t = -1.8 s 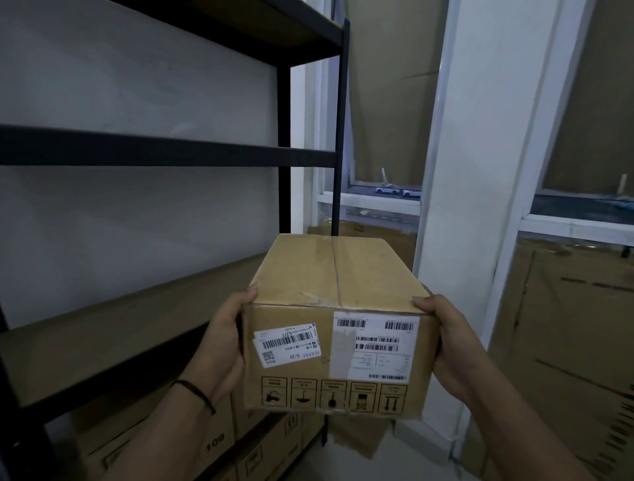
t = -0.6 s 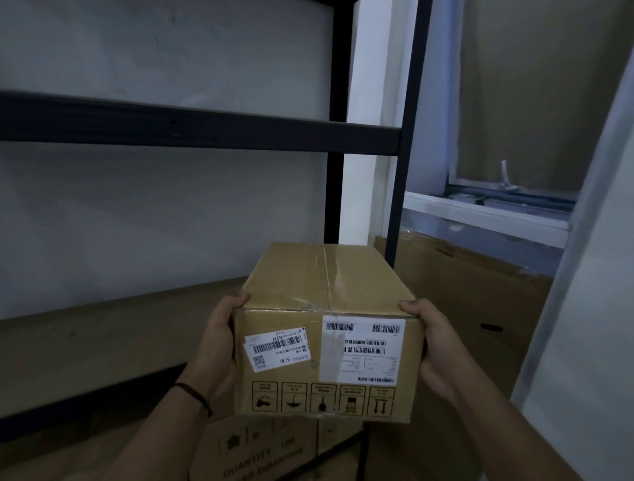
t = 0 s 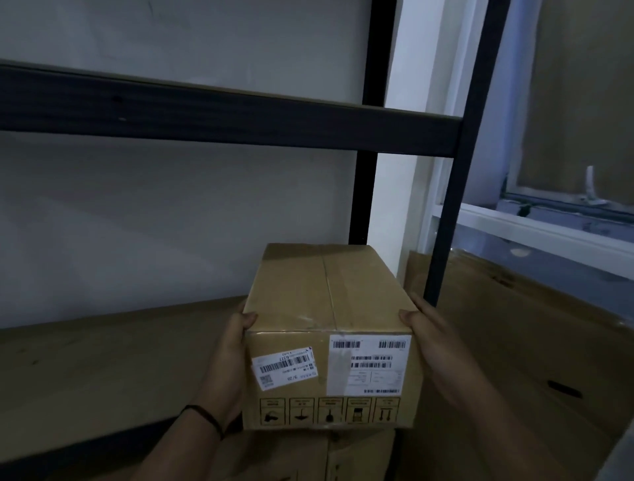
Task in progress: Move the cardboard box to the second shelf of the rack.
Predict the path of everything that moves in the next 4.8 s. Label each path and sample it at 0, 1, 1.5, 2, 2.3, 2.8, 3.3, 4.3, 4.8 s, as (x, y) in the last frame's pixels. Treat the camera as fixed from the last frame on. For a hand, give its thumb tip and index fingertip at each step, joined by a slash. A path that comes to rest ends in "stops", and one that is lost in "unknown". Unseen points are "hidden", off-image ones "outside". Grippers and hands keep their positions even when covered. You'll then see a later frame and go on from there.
cardboard box with white barcode labels: (331, 337) (305, 315) (307, 302) (311, 302) (310, 302) (314, 297) (316, 298) (315, 289) (313, 292)
left hand: (253, 311)/(276, 308) (303, 282)/(303, 271) (311, 269)/(296, 262) (301, 277)/(311, 269) (296, 277)/(290, 273) (293, 281)/(307, 279) (292, 283)/(308, 282) (340, 327)/(325, 302) (331, 321)/(324, 308)
right hand: (400, 305)/(400, 283) (393, 298)/(398, 294) (388, 276)/(383, 272) (392, 273)/(386, 275) (379, 288)/(381, 262) (379, 277)/(388, 282) (369, 287)/(386, 286) (397, 289)/(395, 260) (407, 295)/(415, 298)

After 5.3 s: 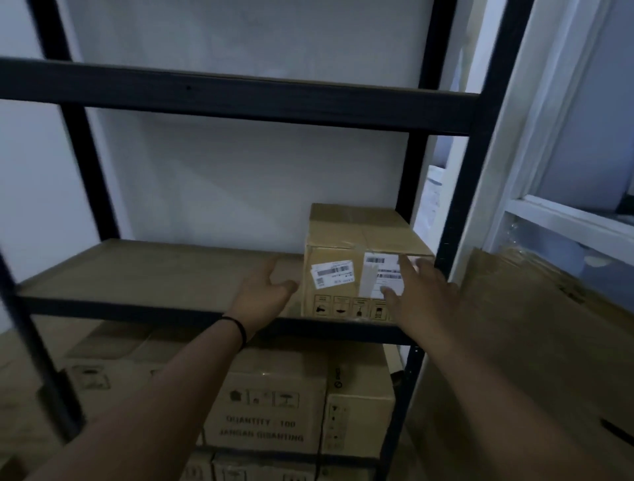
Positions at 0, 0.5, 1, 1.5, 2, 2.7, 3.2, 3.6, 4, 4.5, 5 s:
left hand: (297, 276)/(277, 250) (74, 400)/(55, 352) outside outside outside outside outside outside outside outside outside
right hand: (384, 283)/(400, 250) (190, 389)/(224, 332) outside outside outside outside outside outside outside outside outside

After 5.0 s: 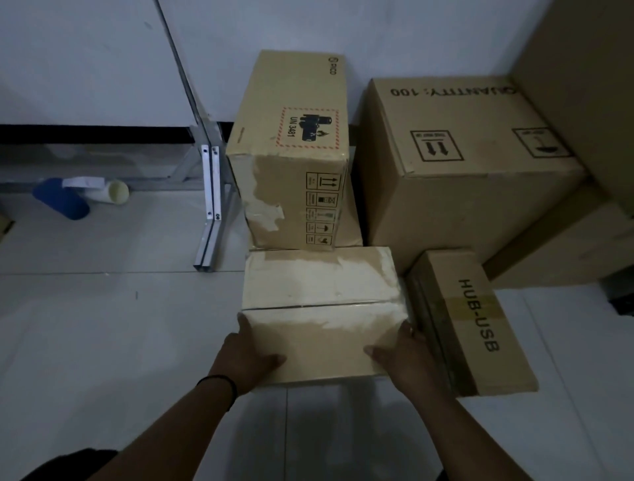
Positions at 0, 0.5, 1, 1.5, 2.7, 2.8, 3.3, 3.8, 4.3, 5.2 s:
worn cardboard box with torn white patches: (323, 315) (322, 317) (297, 345) (311, 368) (320, 366) (324, 366) (337, 355) (429, 378) hidden hidden
left hand: (286, 355)/(236, 307) (269, 360)/(198, 336) (274, 378)/(233, 391) (267, 384)/(238, 390) (274, 365)/(267, 365) (269, 352)/(272, 356) (266, 311)/(287, 316) (234, 8)/(335, 144) unknown
right hand: (364, 345)/(408, 316) (351, 362)/(409, 341) (354, 336)/(377, 298) (351, 401)/(391, 336) (352, 350)/(381, 345) (357, 342)/(384, 344) (397, 324)/(392, 335) unknown

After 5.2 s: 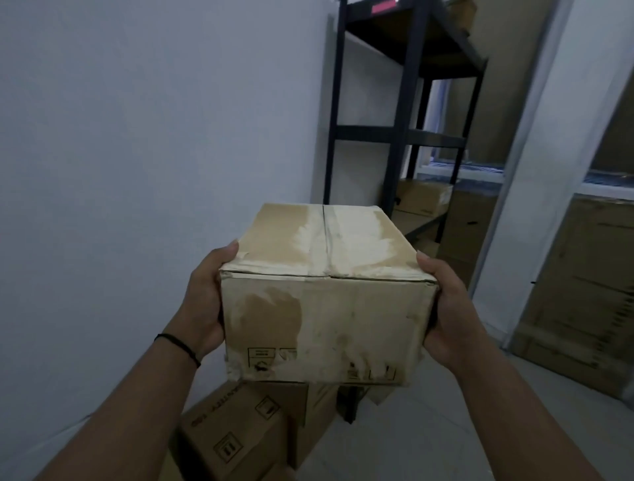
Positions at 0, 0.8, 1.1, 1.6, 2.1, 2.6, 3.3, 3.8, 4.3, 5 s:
worn cardboard box with torn white patches: (325, 293) (603, 299) outside outside outside outside (591, 205) (506, 193) (467, 192) (455, 199)
left hand: (237, 242)/(272, 247) (498, 227)/(513, 235) (618, 224)/outside outside outside (596, 196)/(599, 200) (548, 189)/(568, 193) (476, 180)/(492, 181) (447, 181)/(450, 183) (441, 191)/(439, 195)
right hand: (417, 257)/(393, 258) outside outside outside outside outside (618, 196)/(602, 197) (521, 184)/(511, 184) (476, 182)/(468, 184) (458, 189)/(456, 191)

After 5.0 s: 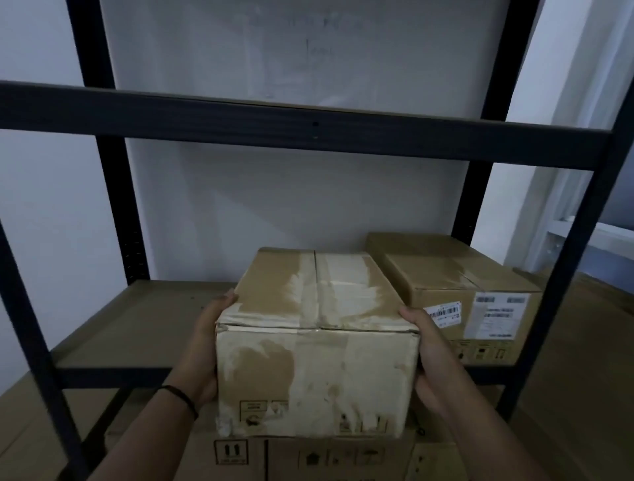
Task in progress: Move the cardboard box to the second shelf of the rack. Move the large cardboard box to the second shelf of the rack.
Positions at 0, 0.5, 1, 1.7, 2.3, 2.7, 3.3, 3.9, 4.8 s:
worn cardboard box with torn white patches: (315, 342) (326, 341) (323, 322) (322, 310) (322, 303) (322, 301) (331, 300) (336, 276) (336, 276)
left hand: (237, 293)/(267, 304) (238, 282)/(253, 287) (284, 284)/(271, 274) (296, 275)/(287, 270) (300, 271)/(273, 260) (303, 268)/(273, 259) (300, 270)/(287, 270) (279, 326)/(259, 296) unknown
right hand: (393, 309)/(377, 315) (366, 332)/(383, 299) (395, 310)/(386, 281) (397, 301)/(395, 281) (400, 292)/(398, 278) (398, 290)/(397, 279) (402, 300)/(403, 269) (417, 385)/(451, 336) outside

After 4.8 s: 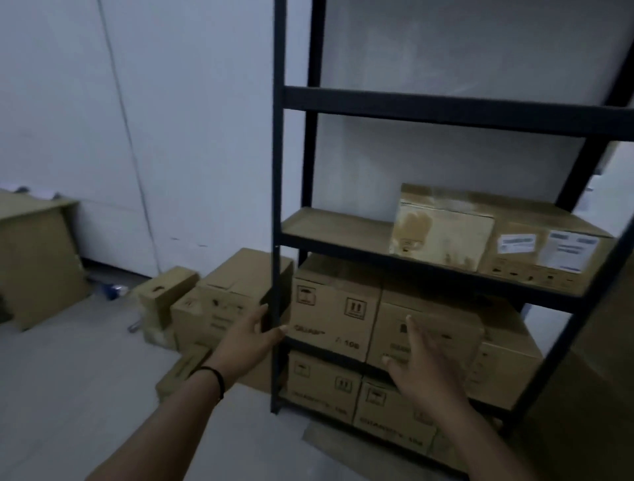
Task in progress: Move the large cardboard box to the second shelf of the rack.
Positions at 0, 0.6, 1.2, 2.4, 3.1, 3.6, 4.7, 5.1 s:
large cardboard box printed QUANTITY 100: (243, 290) (243, 290) (243, 290) (243, 290) (250, 292) (256, 303) (246, 300) (235, 282)
left hand: (287, 323)/(271, 302) (63, 336)/(59, 317) (91, 292)/(86, 283) (183, 252)/(184, 247) (213, 260)/(211, 253) (220, 267)/(212, 271) (210, 254)/(212, 263) (191, 231)/(197, 239)
right hand: (383, 350)/(414, 310) (159, 334)/(194, 296) (158, 294)/(186, 270) (225, 264)/(236, 260) (245, 275)/(261, 270) (252, 285)/(279, 291) (248, 266)/(262, 278) (243, 244)/(247, 252)

